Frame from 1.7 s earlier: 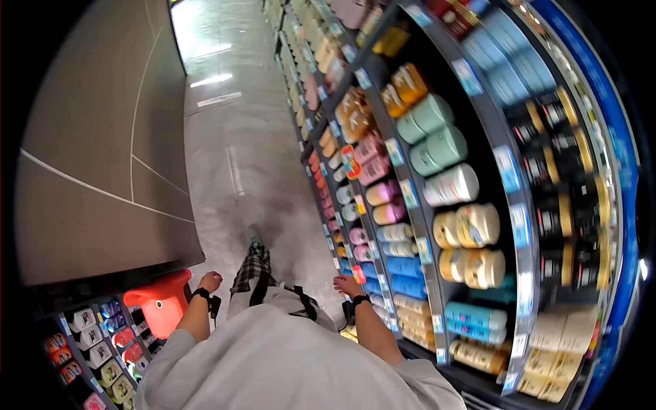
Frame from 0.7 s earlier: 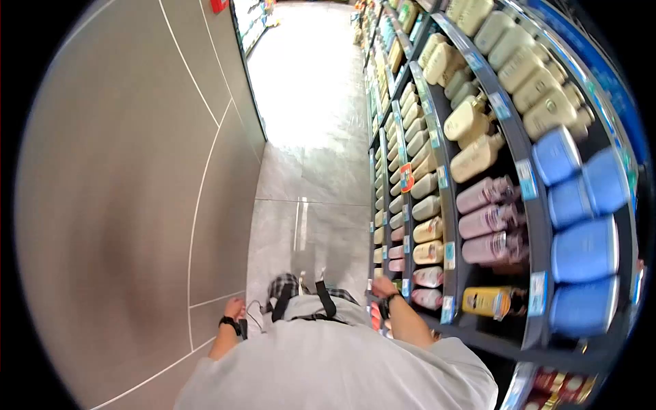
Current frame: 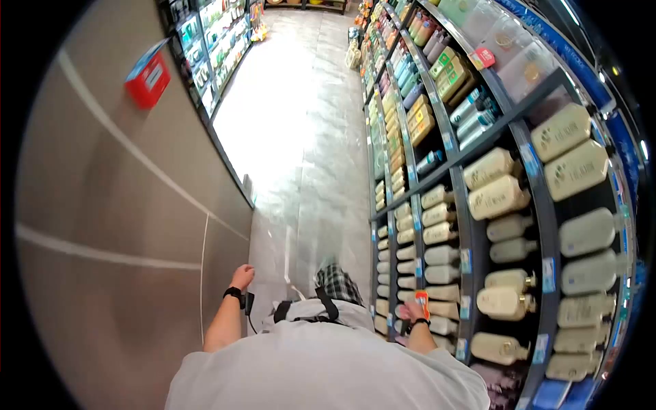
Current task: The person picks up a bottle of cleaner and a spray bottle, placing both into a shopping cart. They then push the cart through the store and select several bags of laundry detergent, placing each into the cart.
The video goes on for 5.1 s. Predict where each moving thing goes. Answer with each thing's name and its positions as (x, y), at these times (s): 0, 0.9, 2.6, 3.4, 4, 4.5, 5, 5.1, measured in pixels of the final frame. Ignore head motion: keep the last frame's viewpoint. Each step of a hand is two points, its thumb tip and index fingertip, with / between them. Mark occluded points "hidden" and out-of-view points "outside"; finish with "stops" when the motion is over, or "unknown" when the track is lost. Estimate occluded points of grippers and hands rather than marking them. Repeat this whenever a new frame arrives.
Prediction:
left hand: (252, 269)/(253, 269) (256, 141)/(255, 147) (293, 10)/(292, 12) outside/(307, 1) outside outside (402, 5)/(402, 6) (405, 7)/(405, 8)
right hand: (403, 300)/(402, 302) (346, 79)/(346, 83) (346, 31)/(345, 33) (348, 4)/(347, 5) outside (395, 9)/(395, 10) (406, 17)/(405, 17) (416, 17)/(415, 18)

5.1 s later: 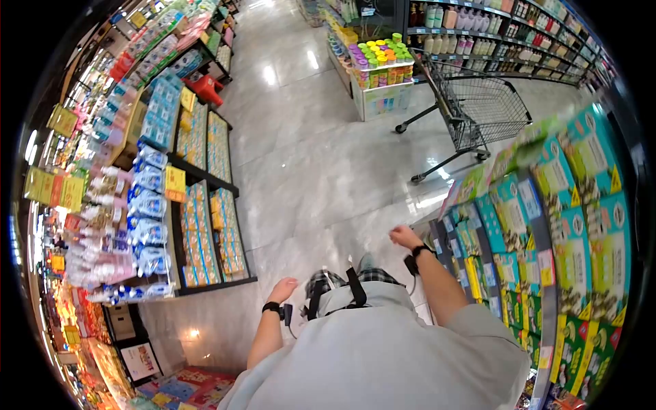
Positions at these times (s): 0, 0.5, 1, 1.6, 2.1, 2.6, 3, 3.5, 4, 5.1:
wire shopping cart: (474, 115) (474, 115) (467, 117) (492, 114) (519, 109) (541, 108) (556, 108) (568, 108) (576, 107) (589, 108)
left hand: (295, 282)/(295, 279) (281, 164)/(281, 166) (383, 78)/(386, 75) (461, 66)/(465, 65) (499, 63)/(498, 63) (530, 68)/(528, 67) (547, 70)/(546, 69) (564, 77)/(563, 77) (575, 82)/(575, 82) (592, 89)/(591, 89)
right hand: (390, 230)/(390, 234) (409, 136)/(411, 137) (440, 108)/(445, 110) (494, 114)/(496, 117) (528, 101)/(529, 103) (553, 103)/(556, 106) (566, 102)/(567, 106) (582, 103)/(583, 105) (591, 107)/(591, 108) (603, 109)/(603, 110)

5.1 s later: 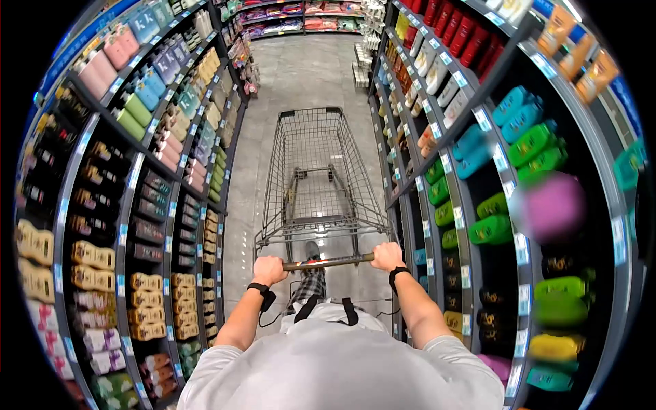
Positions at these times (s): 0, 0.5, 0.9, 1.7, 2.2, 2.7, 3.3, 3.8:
wire shopping cart: (318, 187) (315, 99) (314, 61) (306, 25) (313, 11) (328, 7) (357, 2) (379, 3)
left hand: (284, 266)/(279, 265) (280, 152)/(276, 152) (291, 97)/(287, 98) (289, 43)/(287, 44) (283, 26)/(280, 26) (285, 38)/(282, 41) (307, 18)/(306, 20) (332, 16)/(331, 17)
right hand: (374, 256)/(378, 253) (357, 150)/(361, 149) (355, 93)/(356, 93) (334, 43)/(337, 43) (334, 23)/(336, 23) (337, 17)/(339, 19) (354, 11)/(356, 12) (375, 11)/(376, 11)

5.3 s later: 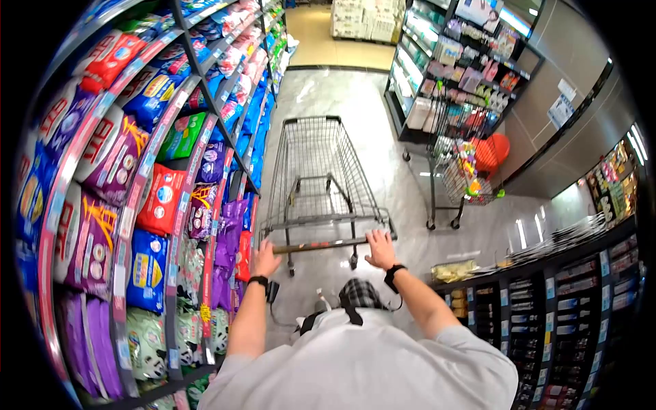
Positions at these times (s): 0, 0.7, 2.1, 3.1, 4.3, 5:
wire shopping cart: (320, 184) (320, 106) (328, 40) (338, 23) (326, 17) (330, 22)
left hand: (280, 255)/(273, 245) (280, 154)/(274, 147) (302, 58)/(301, 57) (332, 36)/(332, 35) (296, 37)/(295, 38) (304, 39)/(302, 42)
right hand: (367, 254)/(368, 233) (343, 159)/(346, 143) (341, 63)/(343, 56) (339, 32)/(351, 33) (337, 25)/(339, 24) (327, 26)/(330, 26)

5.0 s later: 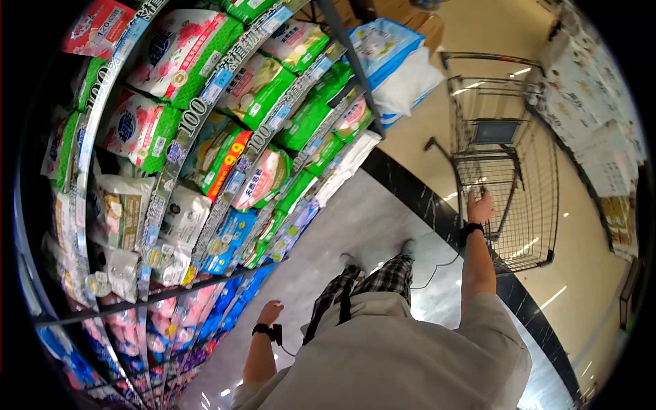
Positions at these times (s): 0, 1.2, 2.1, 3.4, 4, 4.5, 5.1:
wire shopping cart: (500, 169) (518, 193) (500, 215) (525, 159) (486, 139) (459, 142) (423, 136)
left hand: (282, 304)/(279, 301) (308, 287)/(304, 282) (299, 231)/(298, 226) (324, 239)/(321, 241) (325, 237)/(321, 238) (314, 244)/(311, 242) (299, 219)/(299, 214)
right hand: (471, 189)/(484, 187) (457, 204)/(483, 201) (463, 234)/(465, 240) (468, 101)/(475, 110) (468, 159)/(474, 162) (450, 185)/(456, 195) (354, 81)/(363, 71)

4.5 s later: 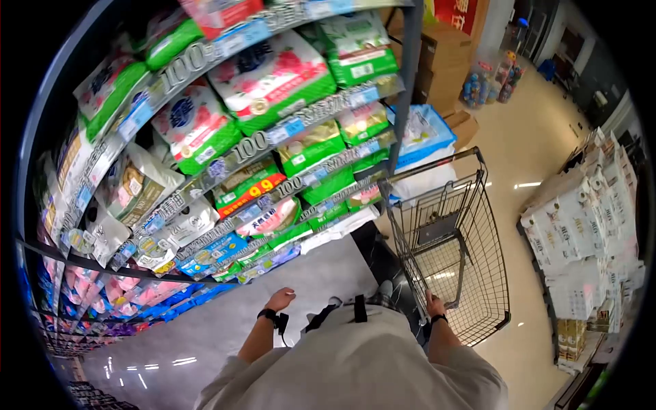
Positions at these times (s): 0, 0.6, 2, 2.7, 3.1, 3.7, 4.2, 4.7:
wire shopping cart: (448, 251) (421, 237) stops
white and green leaf-print detergent bag: (355, 47) (355, 47) (354, 47) (368, 46) (374, 61) (367, 170) (351, 172) (396, 176)
left hand: (295, 293)/(292, 289) (293, 269)/(293, 264) (359, 66)/(327, 45) (363, 69)/(329, 47) (360, 79)/(332, 59) (360, 189)/(365, 180) (342, 191)/(343, 177) (348, 210)/(343, 192)
right hand: (427, 287)/(429, 295) (397, 185)/(406, 177) (367, 37)/(376, 37) (385, 25)/(379, 27) (394, 36)/(388, 33) (306, 157)/(317, 136) (175, 257)/(177, 233) (291, 185)/(290, 163)

